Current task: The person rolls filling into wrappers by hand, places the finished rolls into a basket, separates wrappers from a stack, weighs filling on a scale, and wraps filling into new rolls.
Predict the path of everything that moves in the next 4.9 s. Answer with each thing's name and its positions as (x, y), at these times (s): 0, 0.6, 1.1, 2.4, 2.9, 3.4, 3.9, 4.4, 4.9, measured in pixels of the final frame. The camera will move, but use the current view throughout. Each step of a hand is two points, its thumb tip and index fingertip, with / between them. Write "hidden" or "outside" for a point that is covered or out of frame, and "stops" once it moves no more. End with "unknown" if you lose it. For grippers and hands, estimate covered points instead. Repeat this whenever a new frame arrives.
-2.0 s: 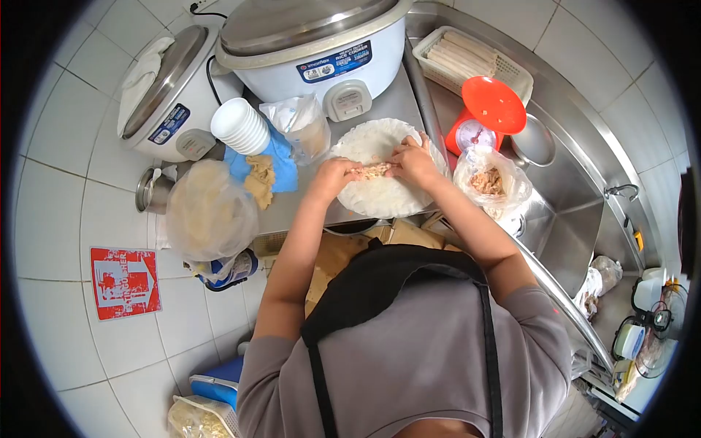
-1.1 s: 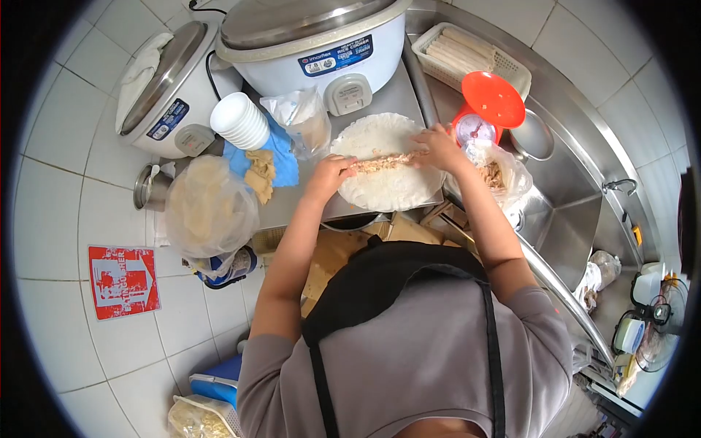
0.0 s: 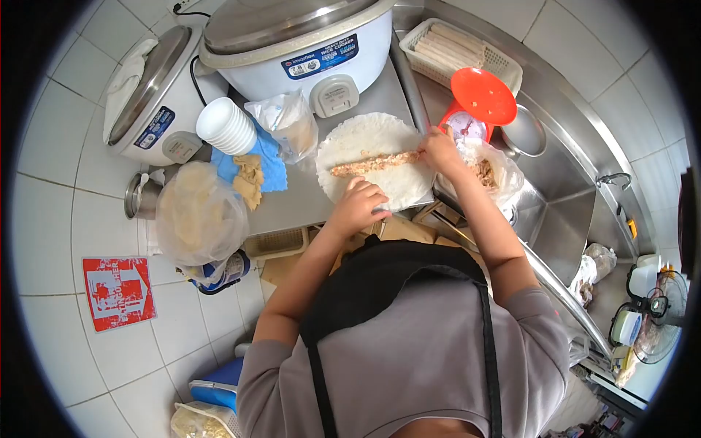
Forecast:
thin white spring roll wrapper: (375, 161) (375, 157) (374, 159) (377, 163) (378, 159) (377, 165) (381, 167) (374, 172) (373, 177)
left hand: (388, 215)/(385, 202) (388, 188)/(379, 182) (358, 150)/(351, 148) (357, 132)/(360, 145) (363, 132)/(372, 139) (359, 134)/(364, 140) (376, 148)/(378, 140) (367, 203)/(363, 186) (372, 207)/(362, 185)
right hand: (426, 155)/(422, 151) (416, 179)/(408, 170) (408, 136)/(401, 131) (357, 199)/(347, 189) (367, 193)/(355, 180) (387, 190)/(376, 177) (399, 189)/(390, 176) (400, 190)/(391, 175) (393, 199)/(385, 180)

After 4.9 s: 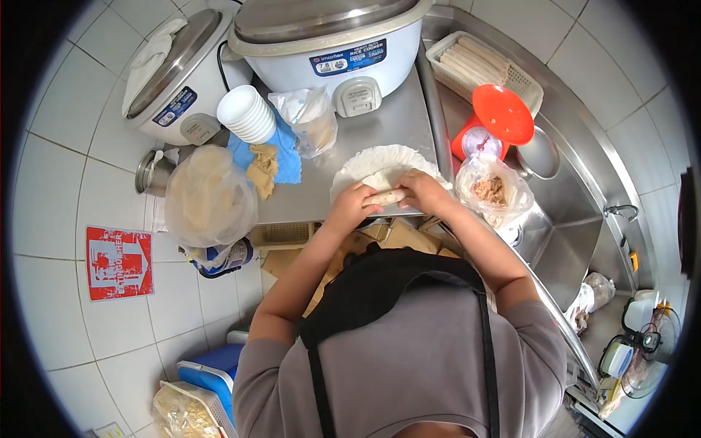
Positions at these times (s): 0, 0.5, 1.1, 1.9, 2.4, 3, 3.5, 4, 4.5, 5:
left hand: (382, 211)/(375, 187) (350, 192)/(352, 181) (365, 175)/(367, 173) (367, 163)/(372, 150) (374, 209)/(375, 195) (358, 199)/(363, 190) (369, 185)/(369, 173) (347, 197)/(344, 183) stops
right hand: (403, 205)/(398, 186) (418, 176)/(418, 172) (383, 189)/(378, 178) (364, 209)/(359, 197) (402, 205)/(402, 190) (385, 194)/(382, 187) (382, 180)/(378, 174) (460, 150)/(461, 147) (554, 145)/(551, 157) (398, 155)/(403, 158)

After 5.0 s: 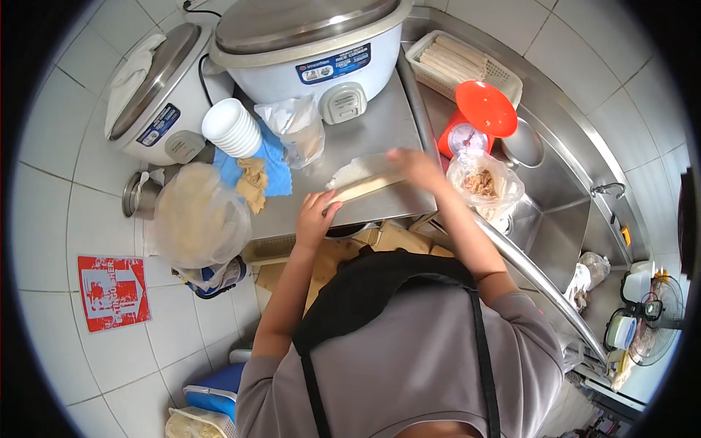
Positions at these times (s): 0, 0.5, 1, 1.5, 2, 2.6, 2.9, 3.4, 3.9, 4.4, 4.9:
thin white spring roll wrapper: (370, 182) (379, 176) (370, 181) (370, 173) (366, 158) (391, 128) (388, 128) (370, 165) (354, 202) (349, 201) (322, 188)
left hand: (341, 204)/(333, 192) (340, 205)/(333, 195) (361, 206)/(366, 194) (368, 184)/(367, 171) (364, 168)/(362, 153) (405, 131)/(388, 113) (407, 117)/(400, 103) (399, 151)/(395, 151) (386, 175)/(382, 172) (376, 157)/(369, 155) (348, 146)/(343, 142)
right hand: (389, 157)/(393, 160) (333, 189)/(348, 169) (387, 166)/(404, 165) (374, 167)/(373, 162) (368, 153)/(365, 148) (396, 127)/(392, 90) (400, 134)/(398, 114) (399, 153)/(386, 143) (385, 159)/(359, 166) (346, 146)/(347, 143) (350, 138)/(326, 145)

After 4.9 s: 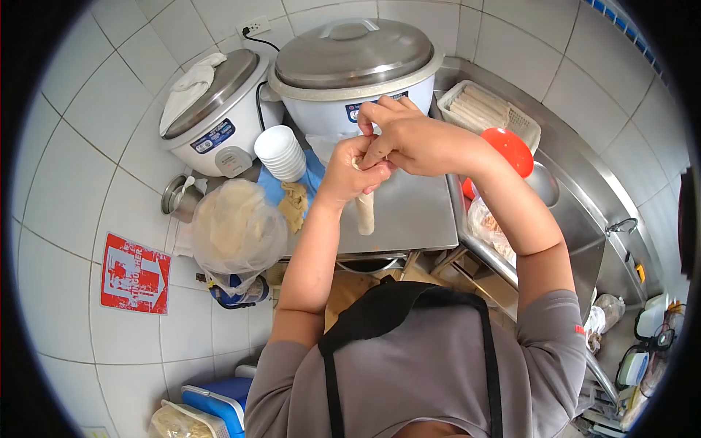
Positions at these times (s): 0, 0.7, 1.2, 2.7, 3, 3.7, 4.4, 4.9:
thin white spring roll wrapper: (365, 200) (371, 170) (383, 193) (384, 206) (380, 188) (397, 206) (400, 199) (472, 130)
left hand: (388, 170)/(384, 167) (289, 137)/(326, 126) (395, 179)/(401, 183) (414, 173)/(408, 167) (392, 145)/(381, 132) (357, 184)/(362, 172) (388, 198)/(383, 179) (378, 219)/(371, 204)
right hand: (390, 163)/(372, 167) (398, 194)/(390, 177) (419, 138)/(401, 116) (387, 163)/(384, 159) (379, 164)/(379, 153) (409, 217)/(407, 203) (405, 207)/(399, 192) (481, 139)/(477, 131)

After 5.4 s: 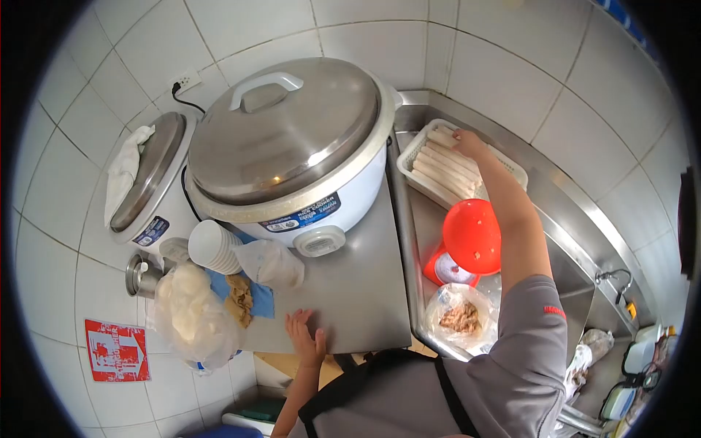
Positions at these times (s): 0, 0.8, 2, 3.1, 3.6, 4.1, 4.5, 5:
thin white spring roll wrapper: hidden hidden (289, 280) (354, 292) stops
left hand: (321, 328)/(310, 312) (309, 340)/(299, 326) (205, 299)/(223, 283) (385, 321)/(382, 298) (445, 294)/(447, 282) (450, 290)/(444, 290) (444, 292)/(444, 284) (457, 293)/(465, 289)
right hand: (453, 148)/(453, 136) (460, 121)/(460, 119) (278, 330)/(276, 282) (459, 307)/(460, 301) (476, 311)/(475, 301) (460, 314)/(463, 299) (464, 325)/(468, 307) (468, 336)/(481, 311)

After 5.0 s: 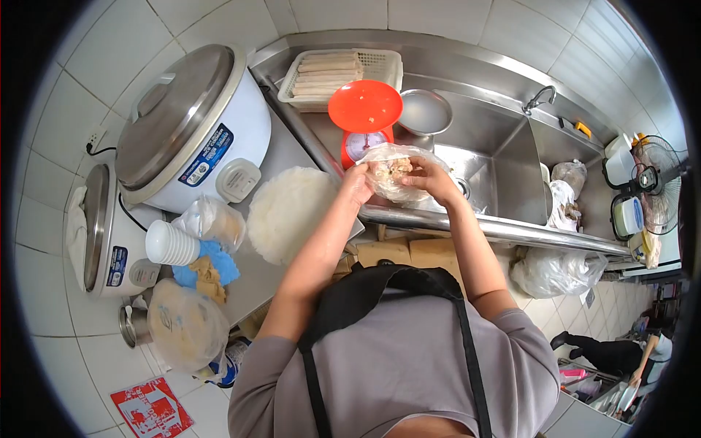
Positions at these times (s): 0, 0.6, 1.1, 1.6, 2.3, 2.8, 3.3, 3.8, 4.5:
lump of minced meat filling: hidden hidden hidden hidden (384, 180) (401, 130) (356, 104) (360, 105) (363, 104)
left hand: (374, 161)/(381, 156) (378, 160)/(386, 158) (375, 166)/(382, 166) (371, 166)/(375, 163) (368, 175)/(371, 173) (376, 181)/(367, 168) (372, 185)/(366, 171) (373, 172)/(359, 162) (364, 162)/(366, 159)
right hand: (402, 185)/(405, 162) (390, 197)/(388, 171) (403, 170)/(398, 156) (412, 176)/(408, 162) (382, 192)/(377, 181) (396, 146)/(386, 127) (355, 104)/(353, 101) (369, 98)/(358, 86) (395, 182)/(399, 177)

